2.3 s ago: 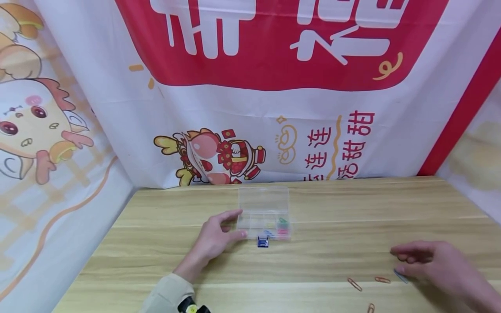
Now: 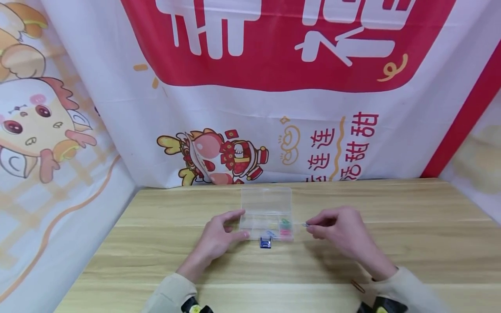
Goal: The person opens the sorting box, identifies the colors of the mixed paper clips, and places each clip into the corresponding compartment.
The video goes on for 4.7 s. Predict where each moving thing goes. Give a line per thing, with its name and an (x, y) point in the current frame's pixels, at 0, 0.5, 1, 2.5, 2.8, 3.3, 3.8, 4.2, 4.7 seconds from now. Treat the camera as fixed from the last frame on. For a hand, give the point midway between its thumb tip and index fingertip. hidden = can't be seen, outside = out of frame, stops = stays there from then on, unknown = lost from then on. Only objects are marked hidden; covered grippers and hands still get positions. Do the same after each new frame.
blue paper clip: (305, 225) (277, 222) (274, 232) stops
orange paper clip: hidden hidden hidden (381, 277) (380, 278) (378, 276) (366, 262) (311, 227) (272, 219)
right hand: (302, 227) (277, 224) (281, 220) (376, 276) (376, 277) (372, 274) (360, 260) (308, 228) (269, 219)

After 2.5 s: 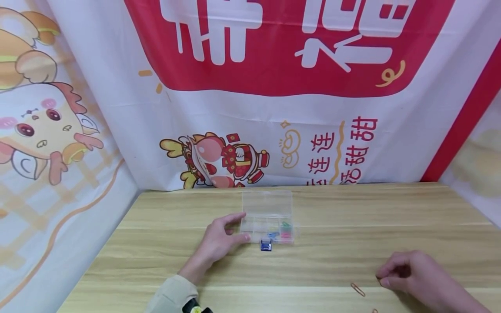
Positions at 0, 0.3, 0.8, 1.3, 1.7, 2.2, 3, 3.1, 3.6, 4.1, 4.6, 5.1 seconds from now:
orange paper clip: (380, 280) (380, 281) (378, 278) (365, 265) (311, 230) (273, 221) (259, 227) stops
orange paper clip: (358, 290) (358, 290) (358, 290) (358, 290) (358, 290) (358, 290) (358, 290) (358, 290) (358, 290) (354, 283) (352, 285) (352, 280)
right hand: (376, 279) (376, 279) (372, 276) (360, 262) (308, 230) (270, 221) (280, 216) (291, 219) (338, 264) (348, 285) (348, 286) (347, 281)

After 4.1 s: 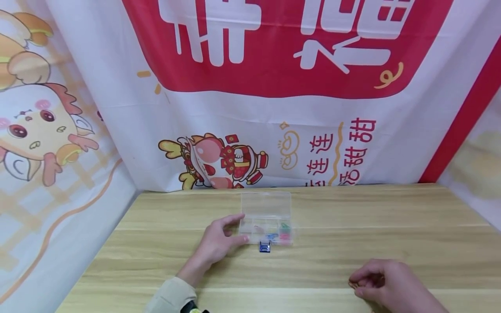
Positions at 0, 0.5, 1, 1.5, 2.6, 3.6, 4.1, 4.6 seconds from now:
orange paper clip: (353, 284) (351, 286) (351, 281) (326, 251) (271, 217) (260, 229) stops
right hand: (348, 286) (347, 287) (346, 282) (319, 250) (269, 218) (363, 300) (360, 303) (357, 307)

